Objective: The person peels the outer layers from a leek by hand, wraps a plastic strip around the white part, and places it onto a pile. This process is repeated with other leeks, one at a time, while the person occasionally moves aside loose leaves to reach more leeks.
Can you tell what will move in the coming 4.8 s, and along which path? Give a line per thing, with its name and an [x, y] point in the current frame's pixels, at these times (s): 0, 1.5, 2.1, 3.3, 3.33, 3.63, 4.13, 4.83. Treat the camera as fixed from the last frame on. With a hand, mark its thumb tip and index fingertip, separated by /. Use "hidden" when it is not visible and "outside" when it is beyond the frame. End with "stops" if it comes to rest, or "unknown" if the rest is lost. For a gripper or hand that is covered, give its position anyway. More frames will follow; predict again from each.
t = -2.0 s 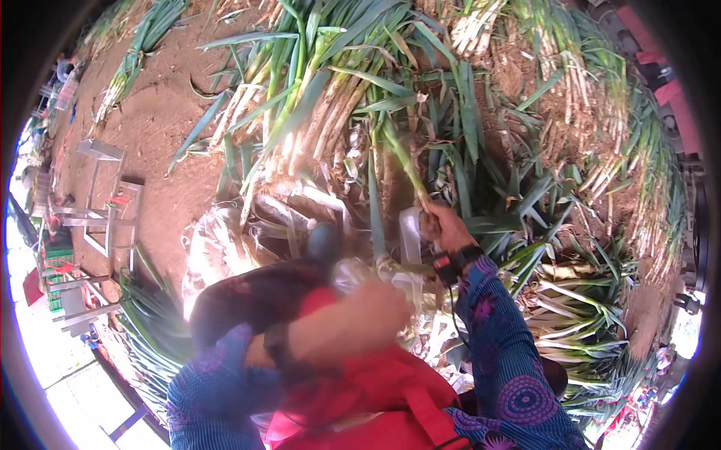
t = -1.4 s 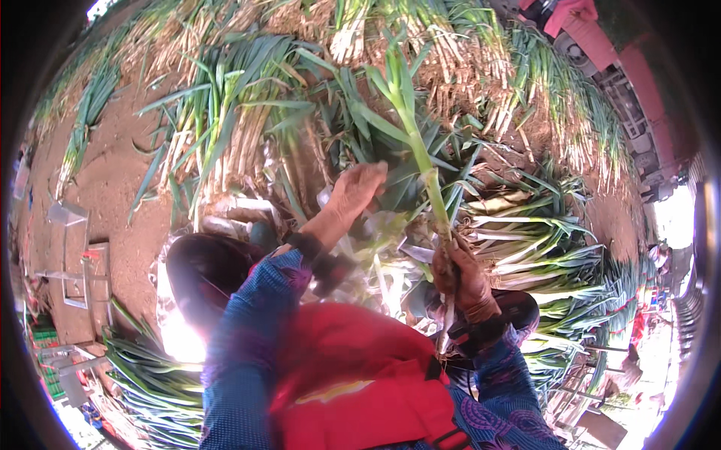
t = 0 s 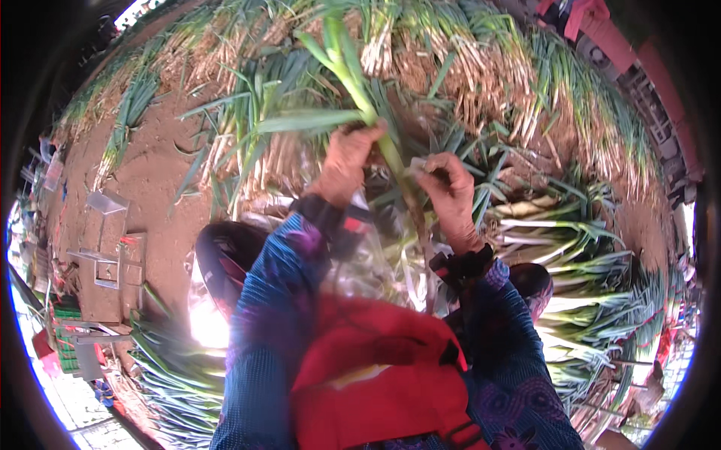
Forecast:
leek with pale green and white stalk: [390, 154] [458, 200] [474, 204] [501, 222] [507, 221] [513, 217] [497, 214] [490, 221]
long green leek leaf: [312, 119] [429, 138] [470, 151] [420, 186] stops
left hand: [382, 137]/[379, 127] [460, 192]/[458, 194] [475, 190]/[476, 190] [413, 249]/[409, 250] [403, 247]/[397, 247] [423, 222]/[418, 206] [487, 236]/[483, 219] [477, 238]/[468, 224]
right hand: [420, 174]/[430, 169] [464, 171]/[462, 167] [494, 171]/[489, 164] [563, 197]/[553, 185] [571, 196]/[562, 184] [562, 174]/[550, 164] [531, 164]/[524, 161] [522, 165]/[520, 165]

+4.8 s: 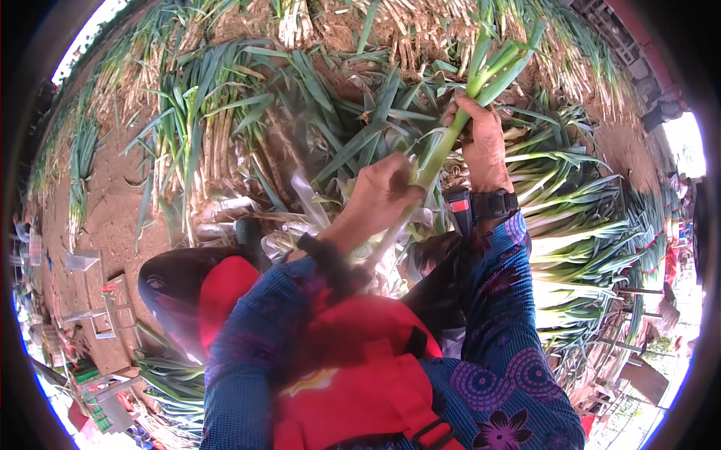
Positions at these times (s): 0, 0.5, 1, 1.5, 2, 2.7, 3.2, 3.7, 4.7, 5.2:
leek with pale green and white stalk: [430, 170] [413, 168] [461, 168] [489, 174] [486, 133] [471, 137] [471, 142] [470, 119] [470, 139] [573, 215]
thin pale strip of leek skin: [412, 169] [320, 193] [267, 199] [223, 171] hidden hidden hidden hidden hidden hidden
left hand: [418, 194]/[403, 181] [313, 193]/[306, 188] [215, 203]/[218, 202] [166, 187]/[163, 179] [380, 190]/[381, 154] [380, 206]/[377, 198] [369, 193]/[372, 193] [367, 213]/[368, 197] [349, 209]/[348, 199] [312, 179]/[311, 189]
right hand: [457, 93]/[456, 94] [488, 102]/[486, 106] [552, 120]/[549, 124] [594, 149]/[591, 151] [561, 88]/[551, 81] [543, 74]/[528, 64] [542, 62]/[526, 54] [541, 55]/[514, 42] [560, 122]/[544, 108] [651, 236]/[644, 230]

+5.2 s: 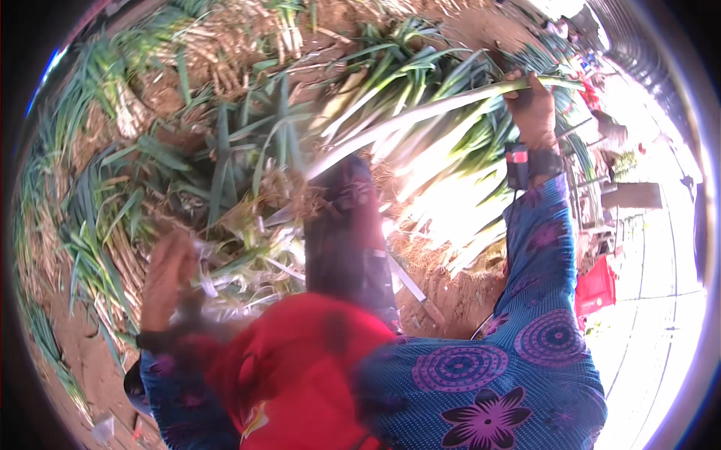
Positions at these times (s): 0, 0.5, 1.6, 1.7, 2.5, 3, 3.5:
leek with pale green and white stalk: [434, 109] [465, 169] hidden hidden hidden hidden hidden
leek with dry brown skin: hidden hidden [86, 252] [97, 247] [55, 262] [61, 320] [62, 358]
left hand: [180, 239]/[186, 247] [134, 278]/[136, 265] [77, 293]/[78, 285] [74, 297]/[76, 288] [84, 290]/[83, 281] [149, 246]/[155, 244] [184, 199]/[186, 191]
right hand: [531, 74]/[519, 73] [529, 117]/[526, 119] [197, 224]/[197, 225] [202, 221]/[203, 221] [177, 226]/[183, 231] [226, 225]/[224, 232] [300, 261]/[292, 248]

